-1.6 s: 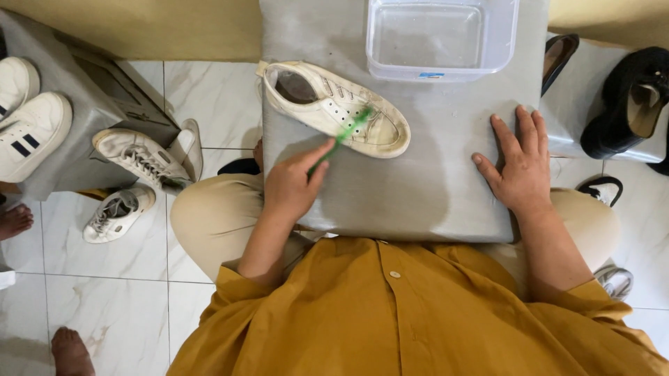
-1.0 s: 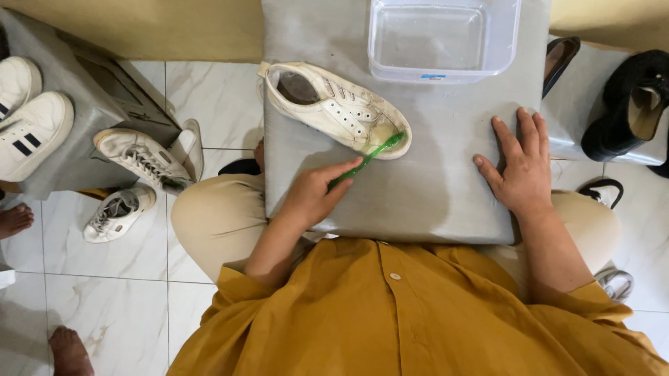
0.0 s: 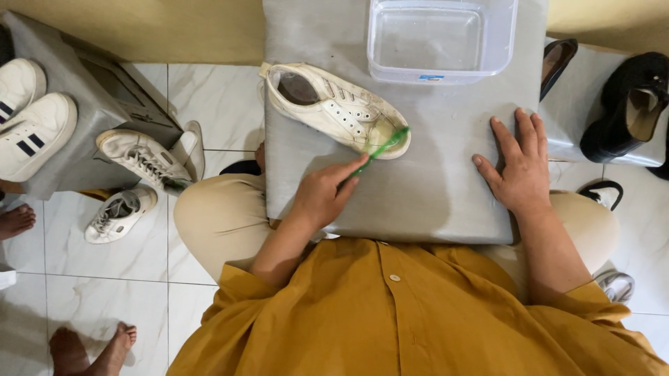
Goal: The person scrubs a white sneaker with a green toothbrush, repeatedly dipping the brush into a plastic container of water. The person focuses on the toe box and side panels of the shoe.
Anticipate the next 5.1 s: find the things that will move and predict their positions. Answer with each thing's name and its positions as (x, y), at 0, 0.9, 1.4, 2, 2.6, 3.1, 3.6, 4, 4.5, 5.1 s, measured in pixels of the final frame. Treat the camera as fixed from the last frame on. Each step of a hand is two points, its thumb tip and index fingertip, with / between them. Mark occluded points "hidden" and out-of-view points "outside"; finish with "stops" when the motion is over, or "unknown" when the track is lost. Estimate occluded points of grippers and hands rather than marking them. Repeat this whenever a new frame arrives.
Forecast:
green toothbrush: (374, 156) (367, 140) (375, 150) (375, 150) (339, 123) (333, 121) (328, 128) (335, 128) (330, 129) (286, 37)
left hand: (354, 180)/(366, 157) (349, 170)/(359, 145) (355, 175)/(369, 152) (358, 174)/(370, 151) (332, 155)/(334, 125) (324, 153)/(326, 124) (318, 161)/(322, 131) (323, 166)/(326, 137) (319, 163)/(323, 135) (284, 80)/(277, 48)
right hand: (477, 158)/(496, 122) (479, 156)/(497, 120) (477, 153)/(497, 116) (477, 153)/(497, 117) (477, 154)/(496, 117) (476, 154)/(496, 117) (477, 155)/(498, 117) (479, 154)/(499, 118) (478, 154)/(498, 116) (437, 112)/(437, 94)

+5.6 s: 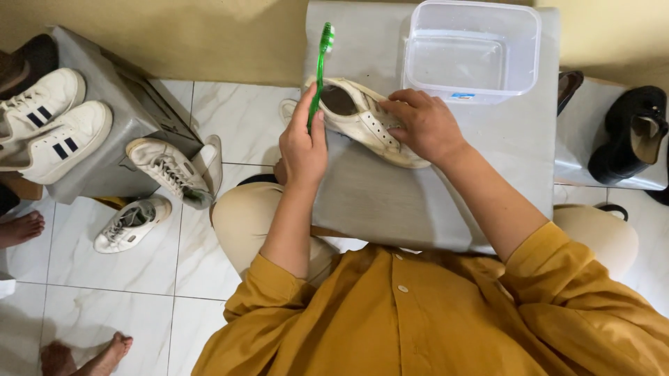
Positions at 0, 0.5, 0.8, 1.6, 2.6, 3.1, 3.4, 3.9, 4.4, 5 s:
green toothbrush: (319, 77) (347, 80) (363, 92) (400, 50) (407, 23) (384, 67) (382, 86) (346, 138) (357, 142) (333, 130)
white laceless sneaker: (369, 123) (370, 125) (368, 124) (354, 120) stops
left hand: (316, 112)/(313, 84) (334, 121)/(338, 96) (348, 127)/(355, 105) (377, 66)/(388, 60) (394, 35)/(404, 25) (368, 90)/(378, 61) (364, 113)/(378, 91) (338, 165)/(346, 140) (346, 171)/(353, 146) (323, 159)/(327, 137)
right hand: (394, 131)/(385, 107) (402, 113)/(402, 108) (394, 125)/(390, 116) (516, 152)/(519, 140) (505, 148)/(506, 139) (503, 151)/(508, 139) (503, 151)/(508, 139) (503, 156)/(511, 141) stops

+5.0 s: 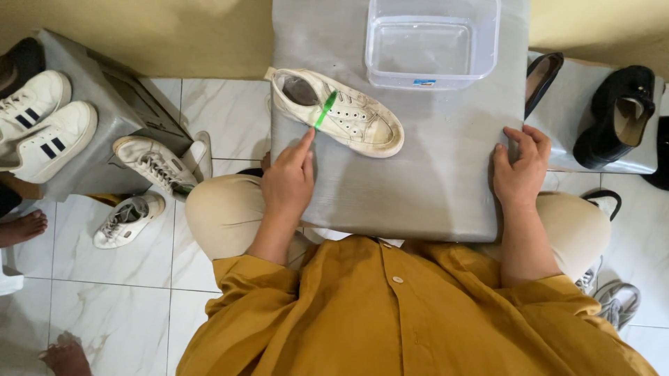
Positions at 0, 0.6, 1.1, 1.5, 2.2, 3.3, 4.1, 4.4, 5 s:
green toothbrush: (317, 124) (343, 139) (340, 137) (335, 135) (317, 122) (341, 136) (318, 120) (347, 135) (349, 135)
left hand: (307, 155)/(311, 131) (332, 167)/(339, 143) (325, 164)/(335, 139) (322, 161)/(330, 138) (308, 154)/(311, 130) (327, 162)/(336, 139) (309, 151)/(312, 127) (336, 160)/(342, 138) (336, 164)/(343, 139)
right hand: (503, 147)/(507, 133) (503, 148)/(508, 132) (503, 147)/(508, 132) (503, 147)/(508, 132) (504, 146)/(508, 131) (473, 141)/(500, 119) (472, 142)/(510, 114) (470, 141)/(502, 120) (468, 142)/(498, 117)

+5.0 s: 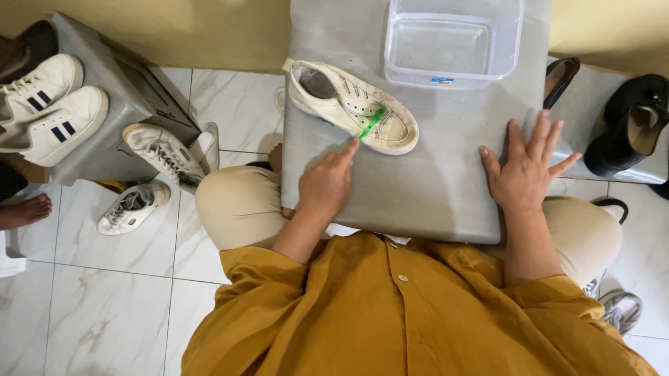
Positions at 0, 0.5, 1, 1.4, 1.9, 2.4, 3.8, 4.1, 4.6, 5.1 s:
green toothbrush: (362, 135) (363, 135) (360, 136) (363, 137) (366, 140) (367, 140) (363, 135) (330, 117) (321, 111) (332, 115)
left hand: (347, 163)/(355, 139) (351, 161)/(358, 139) (349, 158)/(355, 136) (351, 162)/(358, 142) (351, 168)/(360, 144) (353, 167)/(361, 143) (350, 162)/(358, 140) (321, 149)/(323, 126) (312, 147)/(314, 122) (319, 150)/(325, 122)

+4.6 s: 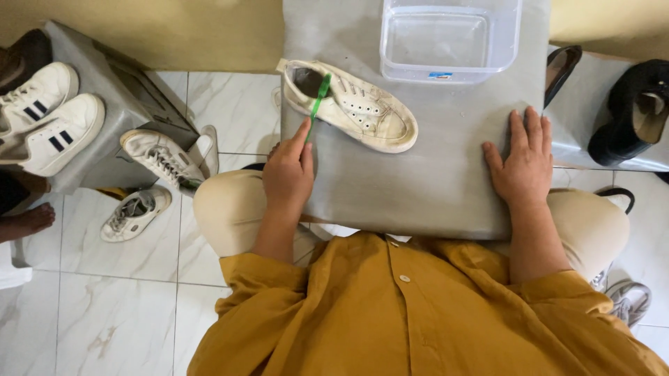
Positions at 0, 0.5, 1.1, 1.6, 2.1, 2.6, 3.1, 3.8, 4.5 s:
green toothbrush: (315, 110) (325, 114) (351, 127) (356, 127) (355, 130) (362, 132) (358, 130) (324, 111) (350, 129)
left hand: (307, 146)/(307, 122) (314, 149)/(318, 121) (337, 161)/(345, 135) (342, 160)/(351, 134) (343, 161)/(352, 136) (347, 164)/(357, 139) (344, 158)/(356, 131) (313, 142)/(319, 114) (336, 152)/(344, 128)

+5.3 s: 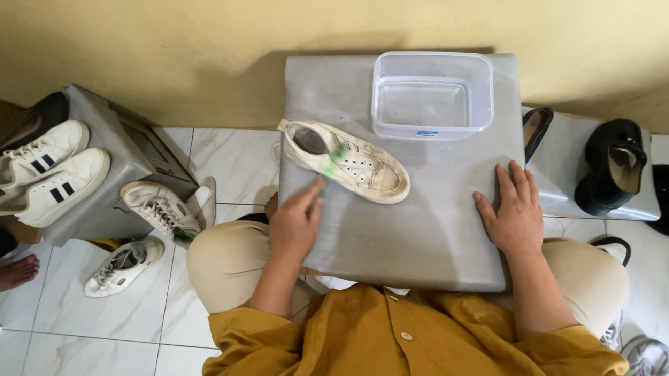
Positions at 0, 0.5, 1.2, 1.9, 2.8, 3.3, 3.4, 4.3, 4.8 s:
green toothbrush: (326, 174) (320, 182) (317, 182) (341, 194) (344, 193) (347, 192) (342, 189) (352, 138) (389, 102)
left hand: (317, 200)/(322, 179) (310, 206)/(318, 188) (301, 204)/(311, 185) (325, 214)/(337, 196) (326, 215)/(338, 197) (331, 215)/(341, 197) (327, 210)/(338, 192) (337, 162)/(349, 139) (377, 104)/(377, 112)

